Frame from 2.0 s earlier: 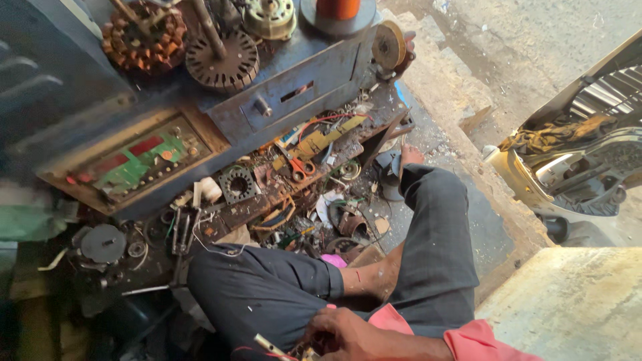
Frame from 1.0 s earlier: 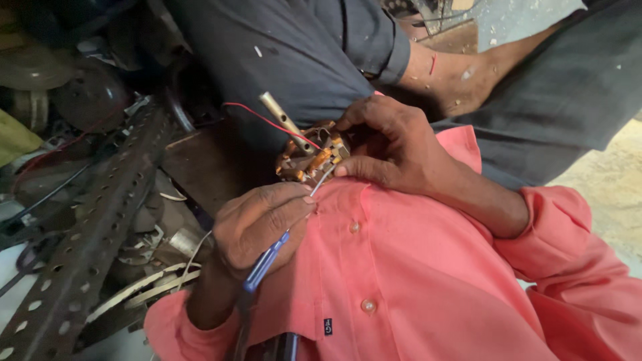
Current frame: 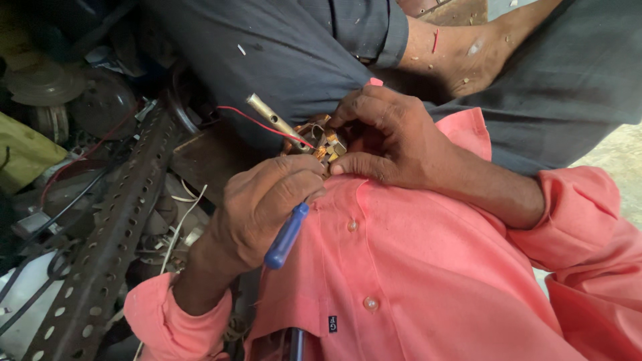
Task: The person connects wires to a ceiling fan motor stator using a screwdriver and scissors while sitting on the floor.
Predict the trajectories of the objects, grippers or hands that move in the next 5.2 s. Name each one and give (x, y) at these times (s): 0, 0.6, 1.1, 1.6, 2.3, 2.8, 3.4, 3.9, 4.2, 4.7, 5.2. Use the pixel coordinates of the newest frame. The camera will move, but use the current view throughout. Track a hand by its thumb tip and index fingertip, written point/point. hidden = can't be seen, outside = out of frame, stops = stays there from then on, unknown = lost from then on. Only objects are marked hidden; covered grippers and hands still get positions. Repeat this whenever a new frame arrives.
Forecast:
blue-handled screwdriver: (296, 219) (327, 127) (344, 80) (365, 153) (366, 86) (304, 158) (324, 164) (324, 164) (327, 166) (317, 154) (310, 118)
copper-wound fan stator with shaft: (316, 145) (325, 158) (328, 157) (322, 162) (314, 167) (312, 150) (315, 152) (315, 152) (315, 153) (318, 146) (308, 143)
red lead wire: (265, 126) (233, 110) (230, 111) (233, 114) hidden hidden hidden hidden hidden hidden hidden
left hand: (317, 192)/(314, 177) (333, 151)/(322, 129) (341, 121)/(331, 102) (347, 159)/(341, 146) (344, 127)/(339, 111) (291, 156)/(302, 143) (301, 163)/(309, 147) (304, 164)/(307, 151) (305, 169)/(309, 153) (299, 158)/(302, 146) (299, 125)/(299, 115)
right hand: (335, 175)/(337, 126) (333, 176)/(336, 124) (335, 177)/(331, 118) (335, 175)/(338, 121) (336, 177)/(336, 131) (335, 178)/(334, 125) (333, 169)/(334, 122) (332, 177)/(333, 125) (334, 180)/(334, 130) (334, 163)/(332, 119) (337, 168)/(331, 110)

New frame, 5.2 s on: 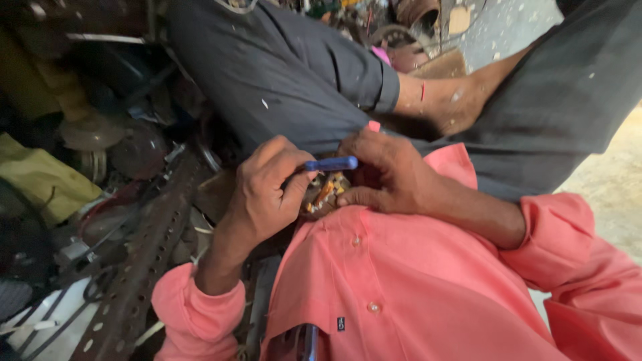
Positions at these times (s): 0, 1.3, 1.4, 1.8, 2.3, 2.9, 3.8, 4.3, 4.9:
blue-handled screwdriver: (321, 165) (320, 139) (318, 140) (323, 147) (315, 147) (313, 159) (313, 164) (320, 163) (307, 153)
copper-wound fan stator with shaft: (323, 189) (393, 289) (393, 289) (393, 289) (393, 289) (393, 289) (393, 289) (393, 289) (377, 264)
left hand: (312, 171)/(312, 164) (321, 152)/(316, 153) (321, 155)/(316, 154) (324, 160)/(320, 155) (322, 154)/(317, 150) (321, 163)/(320, 159) (320, 166)/(317, 162) (321, 164)/(318, 159) (306, 157)/(304, 153)
right hand: (343, 206)/(338, 159) (344, 177)/(342, 165) (345, 180)/(343, 168) (340, 168)/(342, 164) (346, 151)/(348, 151) (344, 174)/(354, 169) (345, 186)/(341, 172) (342, 171)/(343, 161) (331, 163)/(339, 159)

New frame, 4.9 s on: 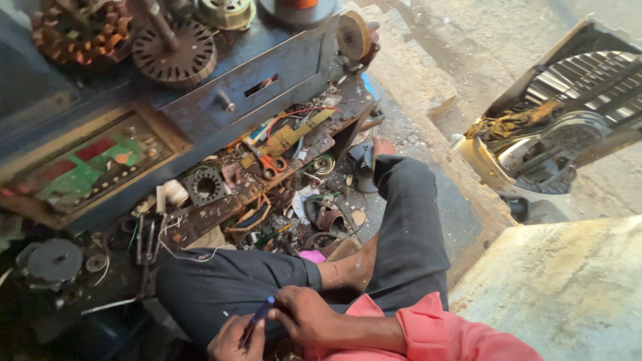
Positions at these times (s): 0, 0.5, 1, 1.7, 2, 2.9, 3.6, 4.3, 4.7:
blue-handled screwdriver: (258, 316) (253, 307) (260, 350) (259, 344) (261, 345) (260, 345) (268, 341) (272, 342) (277, 339)
copper-wound fan stator with shaft: (280, 347) (273, 340) (237, 321) stops
left hand: (258, 320)/(255, 317) (258, 304)/(250, 305) (257, 352)/(255, 339) (257, 347)/(254, 339) (259, 350)/(256, 342) (257, 348)/(254, 342) (264, 344)/(262, 337) stops
right hand: (275, 315)/(280, 310) (307, 345)/(283, 317) (290, 345)/(269, 307) (289, 345)/(267, 305) (289, 343)/(269, 306) stops

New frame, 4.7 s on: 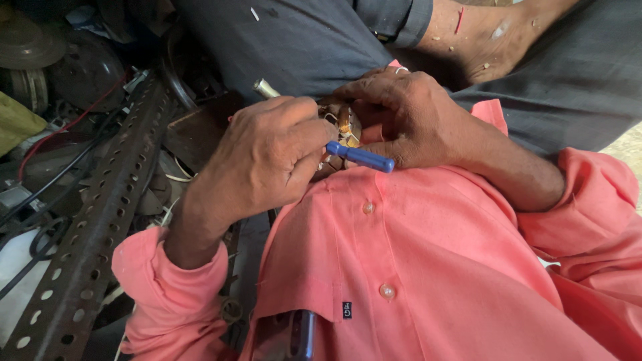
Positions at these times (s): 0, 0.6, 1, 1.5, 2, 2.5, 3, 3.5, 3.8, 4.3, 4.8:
blue-handled screwdriver: (343, 151) (349, 154) (354, 163) (355, 162) (349, 146) (357, 159) (351, 142) (356, 159) (355, 165) (195, 101) (232, 150)
copper-wound fan stator with shaft: (337, 132) (341, 133) (342, 133) (343, 135) (339, 136) (344, 138) (336, 139) (342, 137) (342, 136) (322, 138) (321, 136)
red lead wire: hidden hidden (233, 116) hidden hidden hidden hidden hidden hidden (297, 121) (284, 116)
left hand: (321, 149)/(322, 139) (330, 147)/(322, 145) (328, 151)/(318, 150) (331, 150)/(327, 149) (328, 148)/(328, 134) (333, 148)/(323, 149) (321, 144)/(330, 130) (325, 146)/(335, 139) (327, 148)/(330, 146) (228, 124)/(231, 106) (285, 151)/(263, 143)

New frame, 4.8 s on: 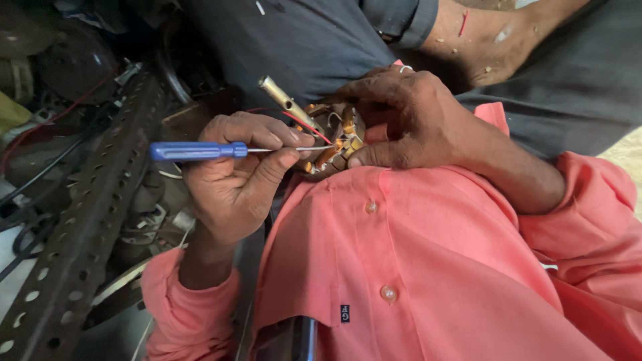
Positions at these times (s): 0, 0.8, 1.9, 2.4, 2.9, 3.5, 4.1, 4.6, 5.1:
blue-handled screwdriver: (239, 149) (242, 134) (247, 109) (220, 78) (325, 150) (334, 139) (336, 140) (336, 142) (316, 156)
red lead wire: (291, 116) (303, 129) hidden (300, 138) hidden hidden hidden hidden (218, 72)
left hand: (292, 152)/(271, 143) (295, 144)/(274, 135) (294, 122)/(284, 117) (264, 114)/(263, 108) (311, 146)/(323, 137) (312, 135)/(324, 124) (325, 138)/(329, 125) (324, 132)/(327, 117) (299, 142)/(311, 134)
right hand: (356, 164)/(341, 87) (354, 168)/(335, 93) (356, 168)/(338, 90) (357, 167)/(340, 90) (356, 162)/(340, 93) (355, 168)/(336, 95) (343, 145)/(347, 123) (352, 124)/(359, 124) (375, 123)/(376, 110)

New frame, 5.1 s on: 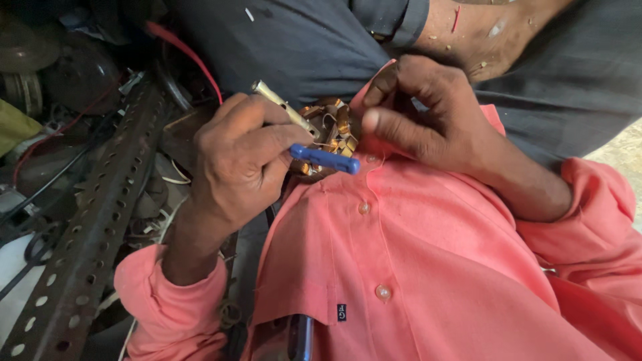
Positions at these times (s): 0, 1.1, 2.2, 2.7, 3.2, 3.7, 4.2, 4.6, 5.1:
blue-handled screwdriver: (309, 154) (314, 155) (316, 157) (326, 159) (329, 152) (332, 143) (297, 156) (324, 159) (315, 150)
red lead wire: (206, 72) (213, 79) (212, 77) (217, 79) (218, 73) (223, 89) hidden hidden hidden
left hand: (292, 140)/(304, 132) (295, 134)/(308, 130) (297, 135)/(311, 130) (309, 134)/(321, 131) (313, 134)/(321, 129) (329, 131)/(331, 121) (287, 135)/(305, 120) (304, 138)/(317, 128) (298, 134)/(318, 126)
right hand: (368, 119)/(369, 106) (357, 154)/(357, 109) (355, 155)/(355, 109) (354, 153)/(356, 108) (355, 154)/(357, 106) (342, 136)/(360, 116) (377, 138)/(378, 99) (366, 163)/(360, 94) (363, 163)/(359, 96)

